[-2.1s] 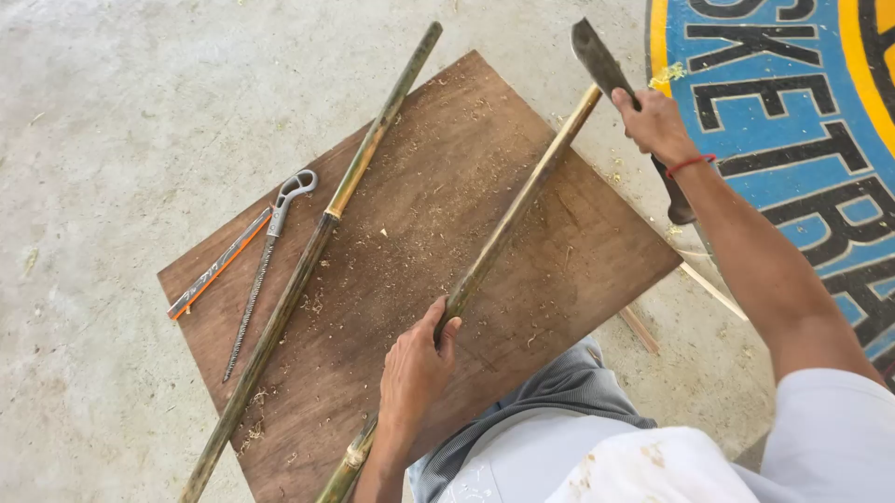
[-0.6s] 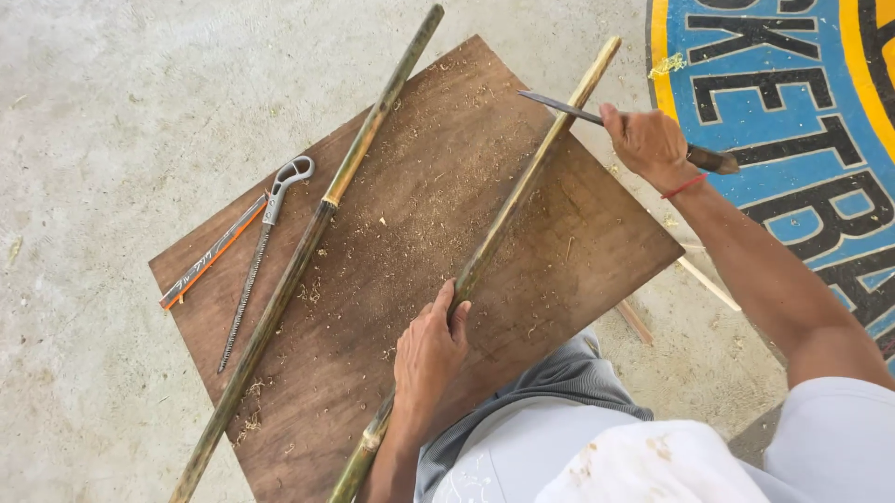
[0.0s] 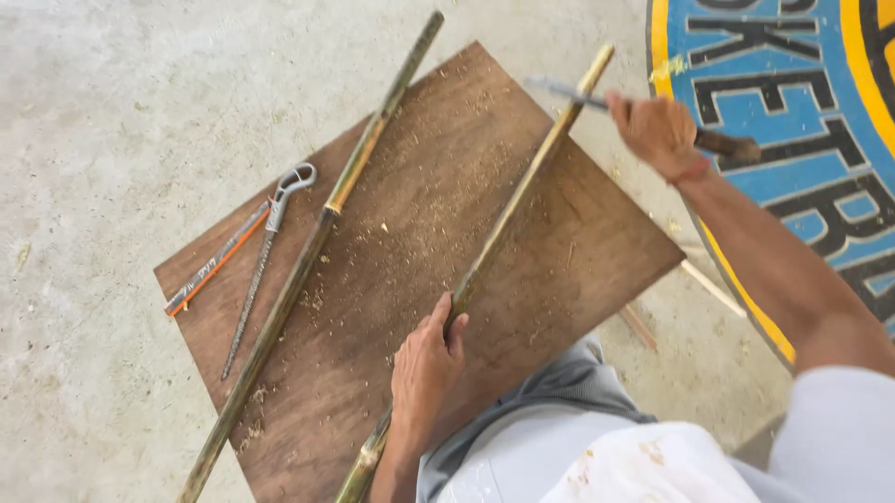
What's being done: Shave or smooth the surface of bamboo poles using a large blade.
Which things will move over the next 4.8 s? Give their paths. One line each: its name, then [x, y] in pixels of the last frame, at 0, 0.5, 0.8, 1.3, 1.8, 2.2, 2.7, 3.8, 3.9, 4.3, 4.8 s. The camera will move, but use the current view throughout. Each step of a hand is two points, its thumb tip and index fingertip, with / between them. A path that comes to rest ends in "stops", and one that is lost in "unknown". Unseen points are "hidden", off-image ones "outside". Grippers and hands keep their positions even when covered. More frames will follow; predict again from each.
machete with dark handle: [610, 106] [612, 103] [609, 104] [587, 139] [612, 140] [612, 154] [608, 139] [623, 85] [631, 86] [579, 157] [606, 115]
green bamboo pole: [475, 270] [475, 269] [469, 276] [465, 275] [467, 279] [467, 275] [465, 280] [458, 289] [459, 285] [461, 279] [465, 279]
left hand: [461, 318]/[445, 294] [458, 317]/[441, 294] [448, 328]/[432, 307] [443, 325]/[439, 319] [442, 322]/[437, 315] [444, 327]/[440, 321] [443, 329]/[434, 312] [434, 338]/[426, 320] [431, 332]/[426, 324] [438, 310]/[435, 303] [453, 314]/[437, 298]
right hand: [605, 97]/[623, 124] [610, 95]/[628, 126] [611, 94]/[632, 129] [575, 146]/[590, 137] [619, 146]/[618, 130] [599, 172]/[626, 163] [603, 143]/[626, 148] [620, 92]/[652, 125] [631, 88]/[657, 112] [574, 160]/[609, 175] [606, 128]/[636, 147]

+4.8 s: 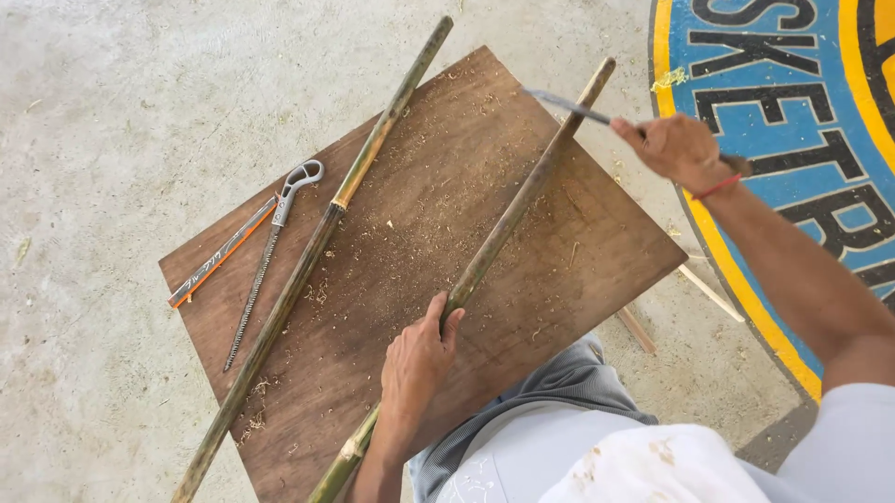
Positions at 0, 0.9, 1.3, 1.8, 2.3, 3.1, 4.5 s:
machete with dark handle: [614, 123] [617, 123] [620, 110] [597, 135] [584, 148] [529, 193] [516, 214]
green bamboo pole: [471, 277] [424, 274] [420, 273] [455, 217] [470, 205] [467, 201] [467, 213]
left hand: [458, 311]/[442, 295] [384, 343]/[365, 326] [353, 368]/[330, 374] [456, 237]/[433, 241] [416, 282]/[396, 303] [436, 268]/[412, 290] [442, 277]/[416, 276]
right hand: [614, 135]/[642, 155] [612, 123]/[645, 152] [615, 112]/[641, 140] [591, 137]/[626, 166] [575, 150]/[607, 165] [523, 208]/[564, 221] [507, 226]/[547, 234]

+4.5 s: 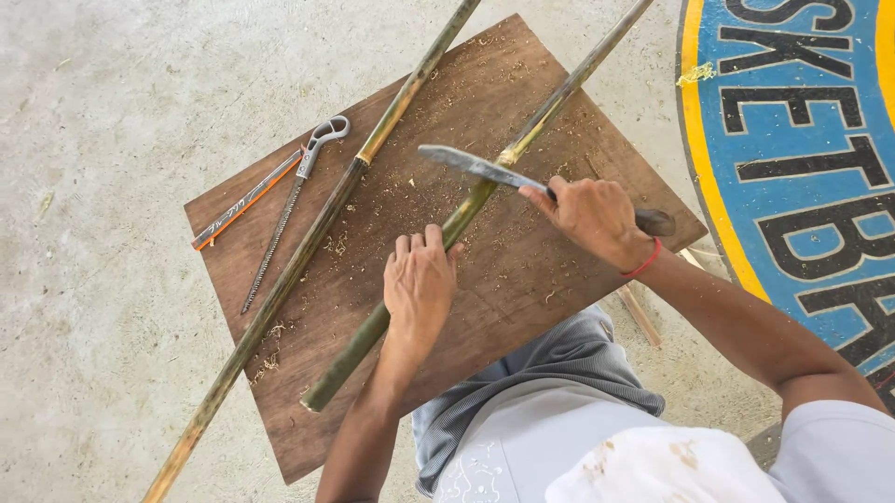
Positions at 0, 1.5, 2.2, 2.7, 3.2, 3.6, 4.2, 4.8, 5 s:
machete with dark handle: [537, 187] [614, 96] [546, 175] [528, 203] [523, 214] [533, 189] [557, 155] [551, 161] [529, 203]
green bamboo pole: [489, 182] [478, 188] [484, 192] [482, 197] [477, 195] [483, 198] [489, 187] [473, 190] [469, 197]
left hand: [460, 243]/[433, 242] [442, 269]/[406, 266] [451, 250]/[431, 252] [450, 246]/[433, 259] [445, 243]/[429, 260] [450, 249]/[433, 260] [452, 267]/[430, 251] [448, 250]/[428, 251] [447, 250]/[430, 255]
right hand: [527, 198]/[565, 210] [608, 97]/[640, 127] [545, 186]/[582, 201] [532, 212]/[568, 224] [522, 223]/[557, 225] [538, 203]/[573, 213] [557, 164]/[587, 181] [557, 176]/[588, 193] [533, 214]/[565, 227]

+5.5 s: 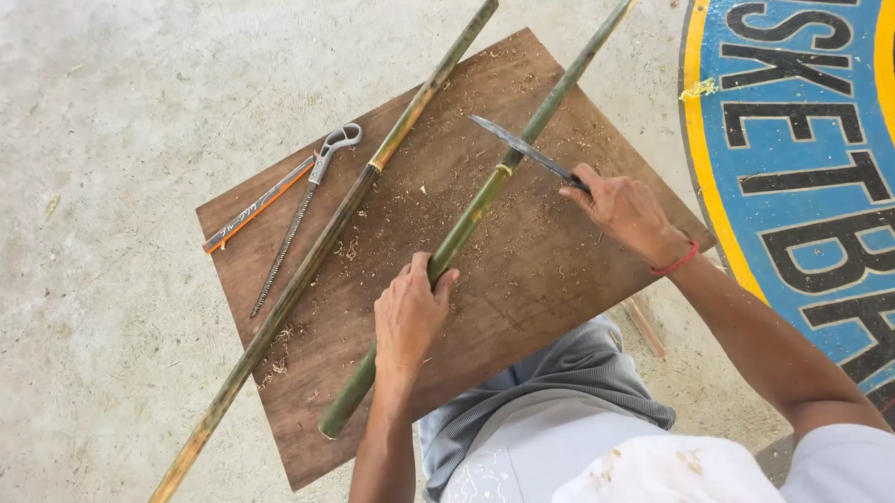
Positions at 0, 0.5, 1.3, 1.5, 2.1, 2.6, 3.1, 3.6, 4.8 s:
machete with dark handle: [571, 177] [553, 179] [583, 91] [588, 78] [597, 77] [601, 58] [599, 61] [619, 58] [629, 54]
green bamboo pole: [484, 200] [485, 210] [487, 211] [487, 212] [489, 213] [502, 209] [511, 200] [510, 198] [498, 208]
left hand: [453, 268]/[430, 266] [457, 280]/[436, 285] [460, 289]/[439, 287] [461, 291]/[437, 277] [460, 290]/[441, 258] [479, 288]/[460, 252] [490, 277]/[475, 236] [484, 282]/[470, 243] [454, 303]/[446, 259]
right hand: [565, 192]/[583, 185] [546, 186]/[569, 189] [574, 89]/[594, 103] [577, 76]/[601, 97] [584, 75]/[602, 87] [590, 55]/[609, 63] [587, 59]/[606, 63] [613, 60]/[626, 75] [621, 53]/[638, 65]

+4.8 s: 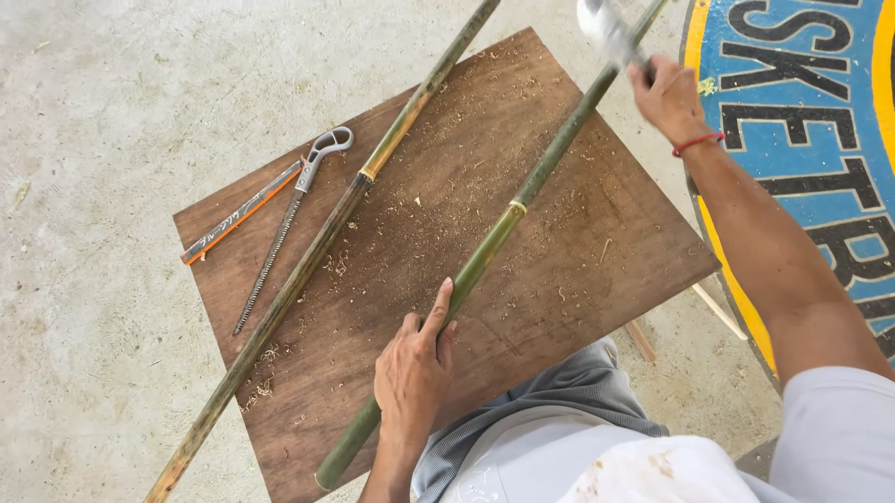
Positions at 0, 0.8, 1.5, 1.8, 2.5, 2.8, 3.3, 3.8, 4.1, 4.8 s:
machete with dark handle: [639, 67] [632, 75] [631, 76] [634, 71] [609, 93] [634, 73] [632, 80] [636, 76] [625, 79] [602, 99]
right hand: [630, 66]/[647, 79] [621, 73]/[638, 84] [619, 71]/[631, 94] [621, 66]/[638, 76] [597, 88]/[617, 101] [622, 68]/[642, 81] [618, 77]/[639, 88] [621, 70]/[633, 92] [613, 76]/[630, 86] [592, 98]/[611, 104]

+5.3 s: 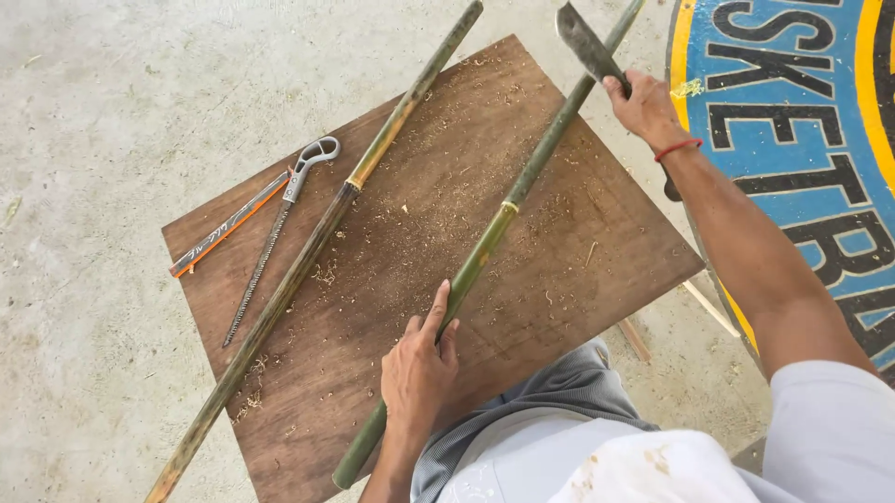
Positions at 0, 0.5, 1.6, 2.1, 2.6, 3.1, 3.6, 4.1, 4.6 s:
machete with dark handle: [620, 84] [612, 76] [565, 178] [554, 186] stops
left hand: [454, 325]/[441, 282] [452, 325]/[439, 284] [452, 315]/[429, 319] [456, 319]/[433, 313] [451, 322]/[428, 300] stops
right hand: [607, 79]/[621, 86] [598, 70]/[615, 80] [554, 179]/[581, 190] [547, 191]/[572, 198] stops

